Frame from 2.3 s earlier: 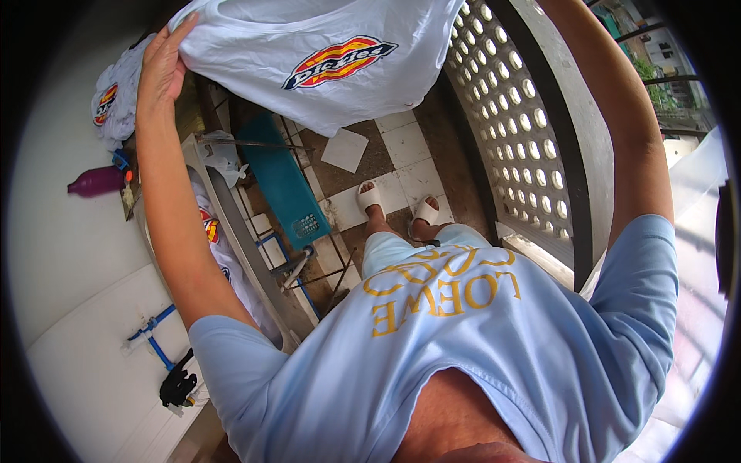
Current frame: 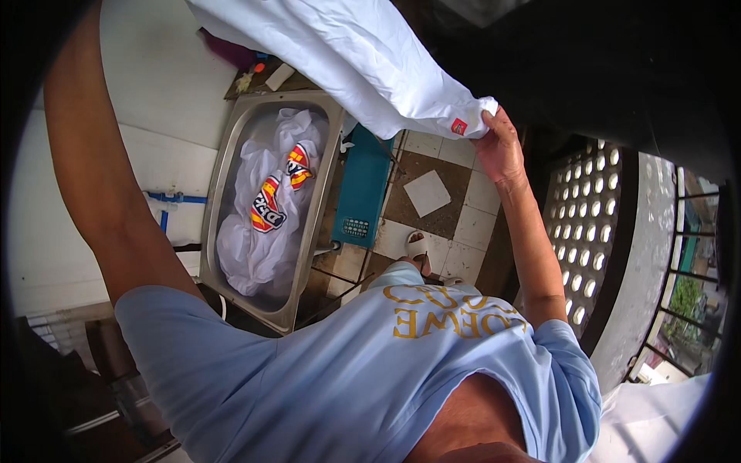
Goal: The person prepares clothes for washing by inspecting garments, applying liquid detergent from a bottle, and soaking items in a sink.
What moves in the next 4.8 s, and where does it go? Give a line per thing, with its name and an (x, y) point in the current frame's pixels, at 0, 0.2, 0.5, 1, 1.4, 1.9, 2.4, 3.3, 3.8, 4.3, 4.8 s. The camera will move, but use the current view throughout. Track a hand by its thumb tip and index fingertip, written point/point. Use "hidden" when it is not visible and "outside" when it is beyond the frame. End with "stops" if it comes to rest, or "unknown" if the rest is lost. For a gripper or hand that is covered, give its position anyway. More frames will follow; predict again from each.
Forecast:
white logo shirt with red tag: (353, 64) (261, 69) (169, 152) (260, 176) (285, 182) (281, 185) (246, 165) (273, 168) (277, 169) (273, 173) (268, 179)
purple detergent bottle: (229, 49) (229, 49) (229, 49) (229, 49) (229, 49) (229, 49) (229, 49) (229, 49) (225, 52) (226, 99) (252, 152)
right hand: (487, 112)/(477, 102) (384, 37)/(368, 32) (248, 65)/(241, 64) (248, 115)/(247, 117) (260, 161)/(256, 160) (263, 165)/(260, 162) (216, 143)/(218, 152) (239, 66)/(241, 39) (226, 67)/(223, 44) (243, 107)/(219, 96) (264, 136)/(232, 145)

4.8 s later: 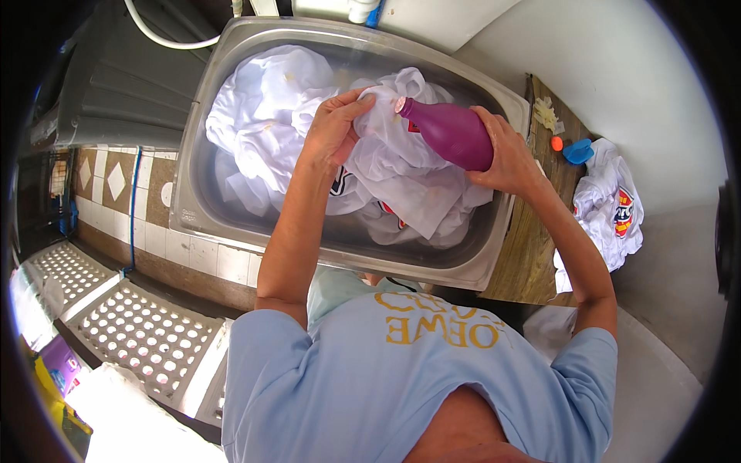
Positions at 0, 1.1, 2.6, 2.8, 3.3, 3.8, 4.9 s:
white logo shirt with red tag: (405, 168) (394, 166) (423, 156) (425, 159) (309, 50) (323, 109) (329, 98)
purple detergent bottle: (454, 133) (454, 130) (612, 122) stops
left hand: (370, 97)/(381, 90) (381, 99)/(388, 90) (375, 93)/(389, 91) (400, 86)/(414, 89) unknown
right hand: (474, 165)/(477, 107) (474, 162)/(469, 102) (570, 116)/(580, 103) (434, 134)/(424, 116) (414, 17)/(391, 0) (421, 91)/(425, 86) (439, 142)/(439, 133)

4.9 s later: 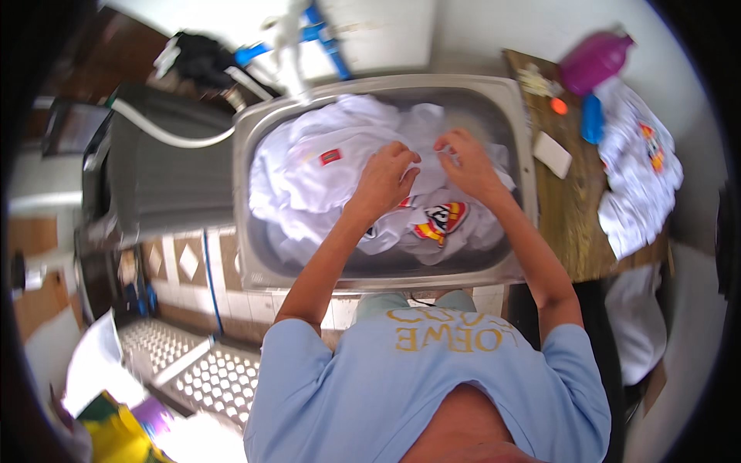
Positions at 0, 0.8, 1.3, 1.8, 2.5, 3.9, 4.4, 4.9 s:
white logo shirt with red tag: (336, 156) (319, 178) (315, 179) (317, 180) (339, 165) (345, 166) stops
white sleeveless logo shirt: (651, 148) (651, 148) (651, 148) (651, 148) (651, 148) (643, 134) (692, 158) (686, 315)
thin white fabric strip: hidden hidden hidden hidden hidden hidden (667, 219) (623, 377)
left hand: (404, 167)/(408, 156) (293, 171)/(289, 161) (290, 162)/(287, 157) (292, 158)/(294, 154) (280, 167)/(276, 163) (612, 161)/(615, 158) (607, 175)/(610, 174) (683, 282)/(692, 267)
right hand: (444, 155)/(440, 147) (327, 146)/(325, 143) (330, 148)/(328, 143) (331, 148)/(330, 143) (434, 144)/(432, 131) (659, 129)/(662, 123) unknown

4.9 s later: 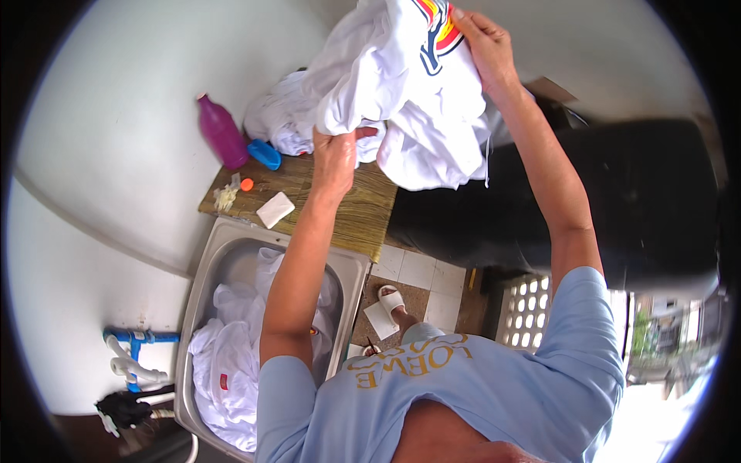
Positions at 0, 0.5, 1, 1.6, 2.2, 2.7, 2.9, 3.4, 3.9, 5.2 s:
white sleeveless logo shirt: (411, 93) (499, 213) (501, 298) (476, 320) (489, 350) (491, 332) (486, 333) (475, 329) (476, 314) (453, 331)
thin white fabric strip: (487, 168) hidden hidden (540, 374) hidden hidden hidden hidden hidden (514, 351)
left hand: (361, 110)/(361, 90) (470, 207)/(478, 180) (560, 233)/(558, 234) (470, 261)/(468, 257) (464, 324)/(469, 316) (458, 297)/(471, 300) (457, 287)/(460, 273) (505, 291)/(499, 283) (451, 326)/(434, 296) (416, 264)/(415, 257)
right hand: (454, 17)/(444, 21) (544, 171)/(536, 168) (512, 331)/(544, 304) (565, 323)/(559, 312) (542, 323)/(540, 311) (545, 345)/(548, 321) (549, 349)/(533, 322) (524, 293)/(524, 265) (551, 253)/(537, 264) (554, 276)/(543, 275)

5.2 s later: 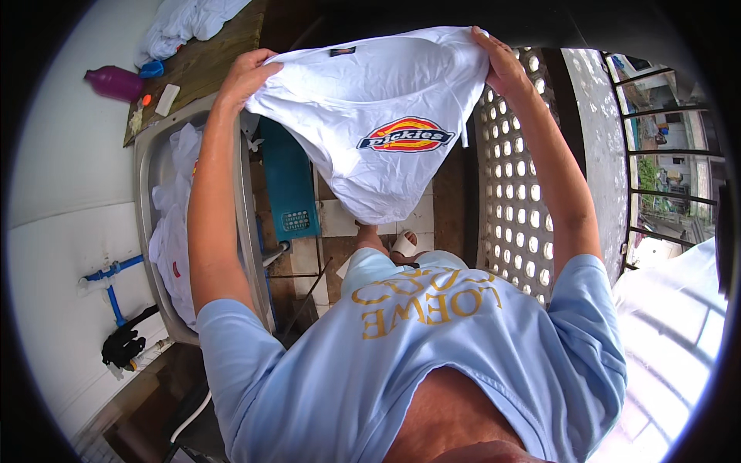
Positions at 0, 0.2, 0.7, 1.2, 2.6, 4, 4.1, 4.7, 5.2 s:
white sleeveless logo shirt: (376, 127) (372, 112) (363, 75) (410, 91) (437, 145) (431, 164) (427, 164) (445, 146) (431, 132)
thin white fabric strip: (464, 133) (452, 124) (415, 98) (368, 70) (306, 131) (290, 138) stops
left hand: (283, 66)/(286, 63) (263, 66)/(266, 63) (294, 52)/(287, 34) (383, 40)/(381, 33) (275, 132)/(274, 127) (289, 167)/(288, 163) (320, 163)/(320, 160) (386, 147)/(384, 145) (352, 94)/(350, 90)
right hand: (473, 30)/(462, 36) (465, 21)/(450, 26) (448, 1)/(413, 9) (456, 35)/(407, 53) (513, 146)/(465, 131) (512, 184)/(470, 162) (503, 183)/(464, 160) (528, 120)/(488, 110) (530, 99)/(491, 98)

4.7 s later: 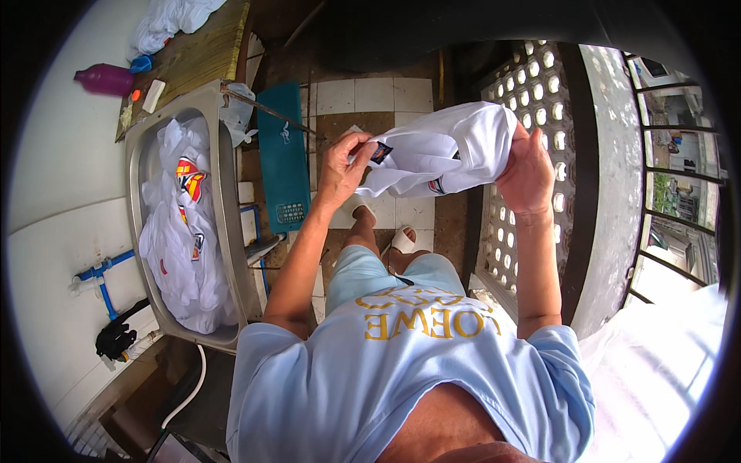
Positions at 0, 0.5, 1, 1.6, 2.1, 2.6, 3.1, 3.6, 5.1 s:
white sleeveless logo shirt: (440, 150) (419, 136) (381, 74) (402, 63) (410, 69) (404, 58) (406, 61) (406, 52) (414, 79)
left hand: (376, 147)/(374, 144) (331, 89)/(330, 85) (288, 28)/(292, 25) (309, 55)/(314, 44) (310, 55)/(314, 51) (300, 34)/(298, 26) (268, 33)/(270, 25) (268, 33)/(265, 24) (283, 13)/(292, 12)
right hand: (539, 127)/(492, 111) (543, 104)/(496, 99) (530, 42)/(463, 30) (561, 25)/(472, 3) (583, 54)/(508, 14) (583, 62)/(521, 24) (570, 54)/(508, 22) (579, 49)/(514, 13) (603, 55)/(538, 32)

